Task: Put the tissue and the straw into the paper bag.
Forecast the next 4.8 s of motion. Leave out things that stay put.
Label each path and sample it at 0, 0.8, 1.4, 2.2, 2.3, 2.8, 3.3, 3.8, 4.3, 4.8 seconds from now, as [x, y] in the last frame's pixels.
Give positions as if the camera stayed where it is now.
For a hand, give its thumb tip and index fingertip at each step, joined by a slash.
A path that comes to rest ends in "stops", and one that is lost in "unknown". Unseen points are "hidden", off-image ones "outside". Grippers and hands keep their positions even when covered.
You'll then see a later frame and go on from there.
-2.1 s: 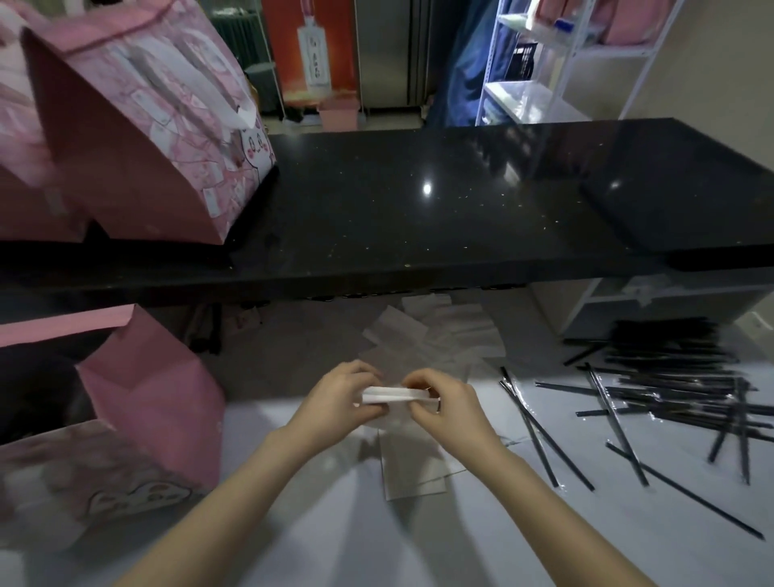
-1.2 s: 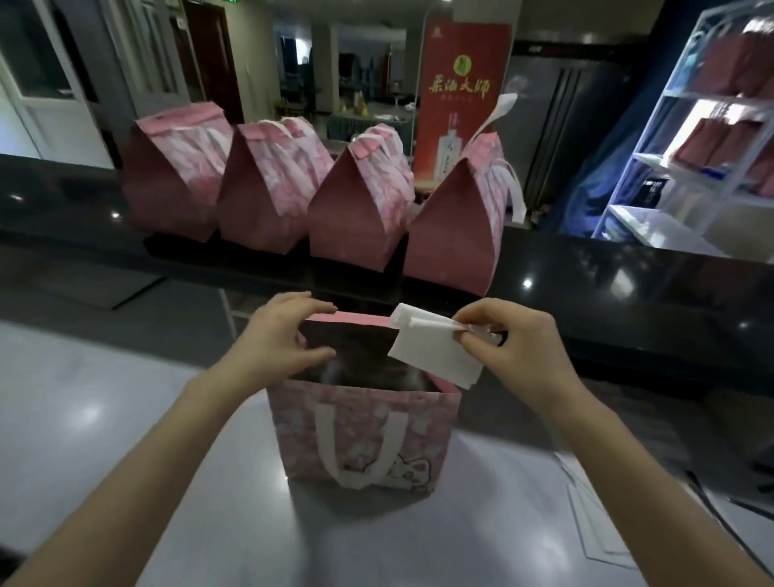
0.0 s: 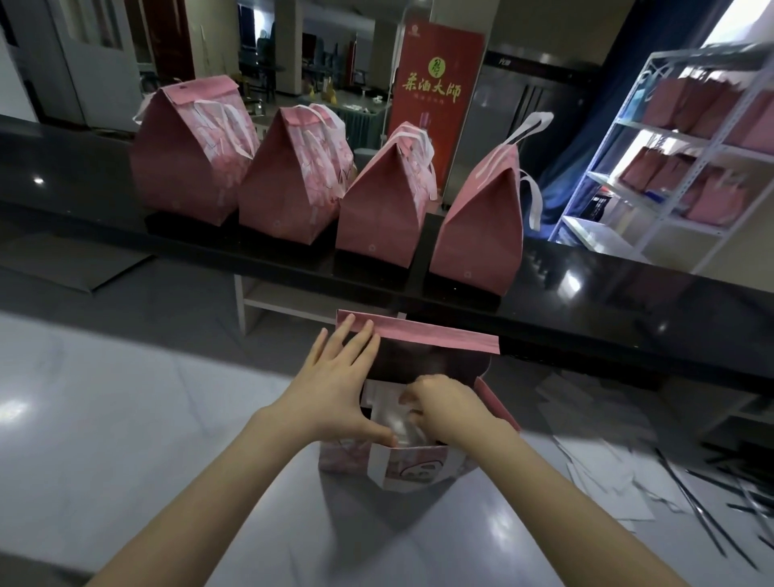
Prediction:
white folded tissue: [394, 414] hidden hidden hidden hidden hidden [407, 386] stops
pair of wrapped black straws: [699, 508] [699, 508] [699, 508] [715, 519] [721, 513] [675, 466] [556, 398] [462, 318] [403, 374] [408, 390]
left hand: [398, 435]/[379, 324] [475, 380]/[476, 350] [700, 481]/[701, 469] [697, 491]/[694, 476] [703, 488]/[700, 462] [667, 459]/[666, 433] [548, 387]/[559, 382] [381, 359]/[378, 311] [385, 392]/[349, 314] [392, 370]/[358, 310]
right hand: [413, 407]/[400, 397] [554, 404]/[542, 395] [739, 513]/[740, 496] [749, 536]/[739, 530] [757, 537]/[744, 525] [720, 496]/[707, 483] [569, 412]/[560, 399] [491, 335]/[481, 321] [435, 366]/[414, 365] [414, 370]/[408, 349]

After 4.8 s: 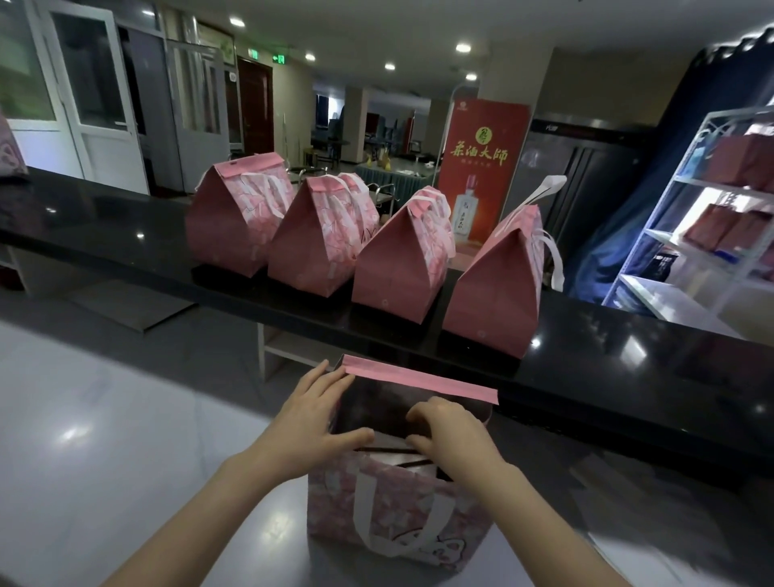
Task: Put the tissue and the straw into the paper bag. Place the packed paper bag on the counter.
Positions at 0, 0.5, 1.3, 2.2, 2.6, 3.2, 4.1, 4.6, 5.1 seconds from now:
pink cat-print bag with white handles: [397, 478] [389, 470] [383, 475] [398, 475] [397, 473] [392, 477] [390, 474] [361, 463] [359, 465]
left hand: [374, 431]/[353, 365] [375, 433]/[364, 349] [382, 417]/[373, 374] [341, 409]/[351, 411] [346, 401]/[350, 399] [391, 417]/[390, 405] [341, 403]/[338, 402] [316, 450]/[304, 447] [254, 550]/[261, 470]
right hand: [407, 433]/[405, 410] [451, 398]/[448, 370] [437, 422]/[437, 396] [460, 441]/[457, 432] [465, 425]/[464, 418] [416, 417]/[416, 403] [456, 424]/[453, 421] [401, 477]/[408, 450] [301, 566]/[355, 486]

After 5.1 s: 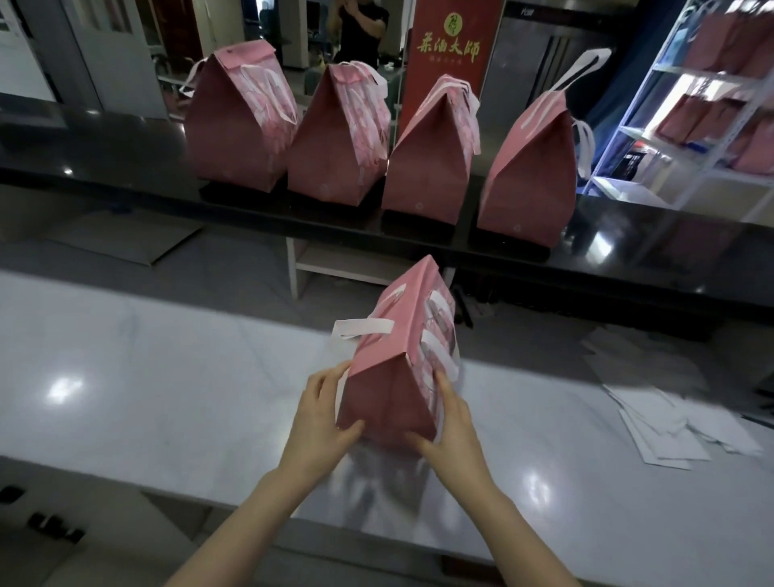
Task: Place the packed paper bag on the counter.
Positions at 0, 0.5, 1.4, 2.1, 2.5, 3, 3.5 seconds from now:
pink cat-print bag with white handles: [399, 363] [380, 367] outside outside [68, 106] [116, 96] [127, 94]
left hand: [359, 425]/[349, 364] [340, 436]/[333, 367] outside outside [50, 157]/[23, 91] [101, 140]/[78, 90] [114, 135]/[94, 93]
right hand: [405, 430]/[439, 364] [403, 433]/[425, 358] outside [34, 205]/[4, 103] [109, 170]/[94, 88] [147, 153]/[136, 83] [152, 144]/[149, 83]

